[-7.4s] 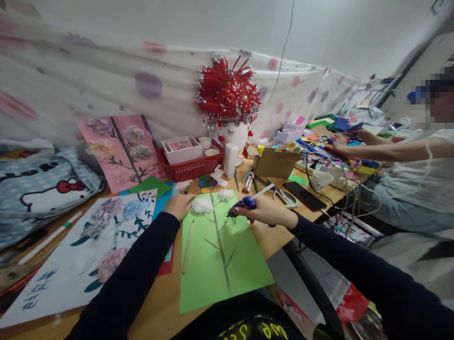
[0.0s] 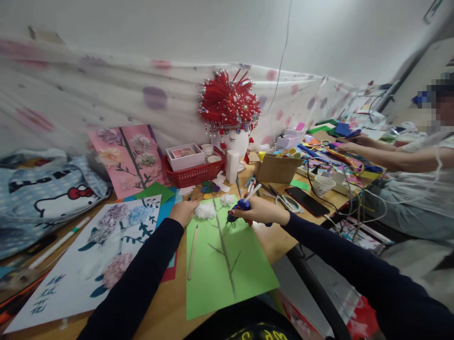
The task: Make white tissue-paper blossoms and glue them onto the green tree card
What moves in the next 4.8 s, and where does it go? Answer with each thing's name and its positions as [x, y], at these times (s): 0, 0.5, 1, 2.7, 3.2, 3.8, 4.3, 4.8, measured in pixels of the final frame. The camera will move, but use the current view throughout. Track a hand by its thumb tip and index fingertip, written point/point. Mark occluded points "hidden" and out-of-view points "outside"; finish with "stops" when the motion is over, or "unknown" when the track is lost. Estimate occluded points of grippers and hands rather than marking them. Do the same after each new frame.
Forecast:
blue hot glue gun: [242, 205] [253, 203] [275, 192] [266, 205] stops
right hand: [232, 212]/[247, 222] [242, 209]/[254, 219] [262, 190]/[270, 202] [257, 266]/[245, 239] unknown

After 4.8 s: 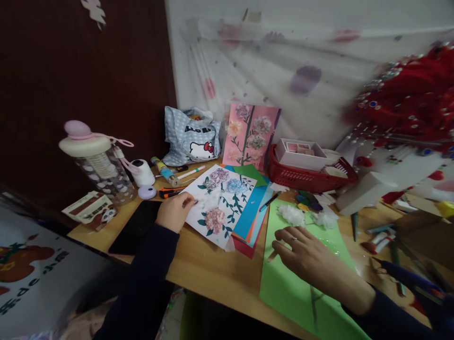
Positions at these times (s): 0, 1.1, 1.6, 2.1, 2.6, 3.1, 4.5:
wooden pencil: [273, 254] [388, 295] [399, 295] [395, 286] [391, 277] [448, 309] [405, 273]
small white tissue piece: hidden hidden hidden hidden [250, 251] [347, 274] [359, 253]
left hand: [193, 201]/[193, 202] [189, 203]/[186, 203] [216, 229]/[215, 226] [232, 240]/[233, 244] [243, 253]/[244, 253] [345, 264]/[337, 259] [360, 257]/[349, 244]
right hand: [284, 247]/[280, 252] [373, 297]/[368, 280] [377, 295]/[370, 280] unknown

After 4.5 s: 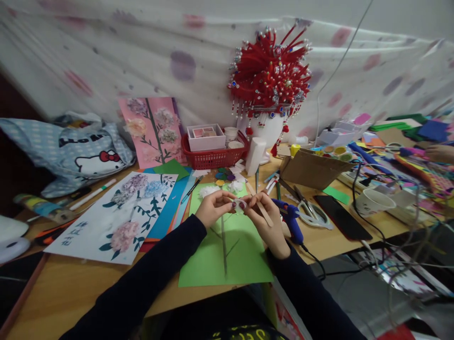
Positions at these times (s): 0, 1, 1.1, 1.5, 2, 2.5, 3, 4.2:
wooden pencil: [260, 205] [258, 206] [260, 210] [261, 211] [262, 211] [257, 202] [246, 207] [242, 205]
small white tissue piece: [238, 204] [237, 209] [238, 210] [238, 209] [240, 207] [238, 191] [234, 200] [232, 202]
left hand: [238, 207]/[235, 200] [239, 210]/[236, 203] [239, 210]/[235, 201] [237, 208]/[233, 197] [237, 211]/[236, 196] [235, 200]/[231, 192] [233, 202]/[228, 190] [230, 201]/[229, 192]
right hand: [245, 206]/[253, 207] [243, 208]/[250, 210] [243, 209]/[251, 210] [242, 209]/[251, 210] [246, 209]/[253, 210] [271, 197]/[254, 203] [256, 198]/[249, 210] [244, 193]/[242, 206]

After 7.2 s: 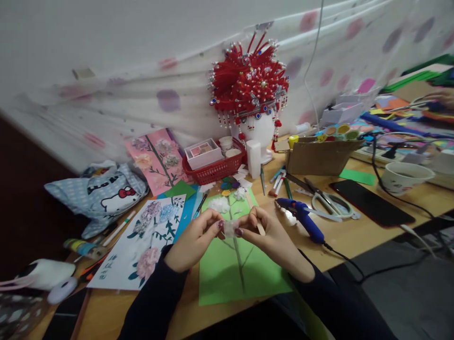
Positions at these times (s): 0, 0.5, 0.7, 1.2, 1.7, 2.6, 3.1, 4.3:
wooden pencil: [257, 219] [260, 218] [259, 217] [260, 222] [266, 219] [268, 213] [261, 211] [245, 216]
small white tissue piece: [231, 229] [236, 232] [236, 233] [233, 236] [239, 234] [242, 234] [234, 208] [239, 212]
left hand: [224, 222]/[225, 227] [233, 236]/[233, 230] [227, 236]/[232, 235] [222, 235]/[227, 232] [236, 238]/[235, 236] [235, 242]/[244, 231] [232, 207]/[234, 207] [235, 211]/[238, 211]
right hand: [238, 229]/[257, 227] [243, 229]/[260, 231] [244, 231]/[262, 232] [242, 231]/[260, 232] [247, 235]/[267, 239] [250, 229]/[267, 233] [281, 206]/[263, 204] [251, 212]/[254, 224]

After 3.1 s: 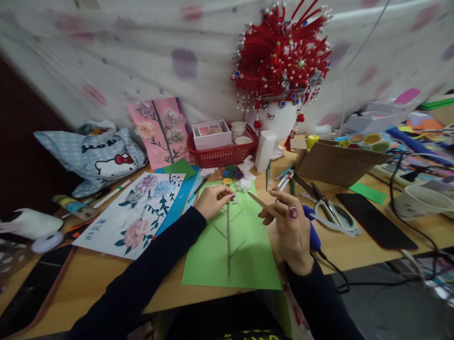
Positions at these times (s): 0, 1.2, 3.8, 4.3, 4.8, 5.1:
wooden pencil: [267, 208] [246, 208] hidden hidden [261, 197] [231, 213]
small white tissue piece: hidden hidden hidden [100, 213] [118, 210] [210, 232]
left hand: [233, 196]/[234, 197] [234, 201]/[237, 201] [113, 218]/[113, 217] [99, 214]/[92, 208] [121, 214]/[115, 198] [209, 238]/[201, 213]
right hand: [291, 207]/[270, 201] [253, 206]/[253, 218] unknown

